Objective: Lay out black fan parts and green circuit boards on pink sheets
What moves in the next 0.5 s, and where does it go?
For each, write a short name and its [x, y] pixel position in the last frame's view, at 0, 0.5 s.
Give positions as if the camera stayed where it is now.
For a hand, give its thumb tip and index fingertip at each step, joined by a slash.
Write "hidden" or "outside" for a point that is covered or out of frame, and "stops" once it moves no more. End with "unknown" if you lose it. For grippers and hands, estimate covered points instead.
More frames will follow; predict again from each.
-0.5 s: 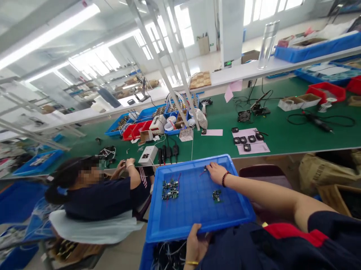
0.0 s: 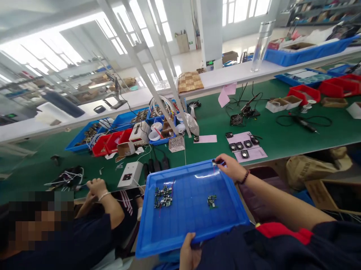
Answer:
blue plastic tray: [191, 206] [177, 191]
small circuit board with wires: [215, 162] [214, 140]
single green circuit board: [212, 201] [201, 181]
bunch of green circuit boards: [164, 197] [156, 189]
left hand: [195, 231]/[194, 223] [192, 206]/[191, 204]
right hand: [219, 164]/[216, 162] [215, 141]/[214, 141]

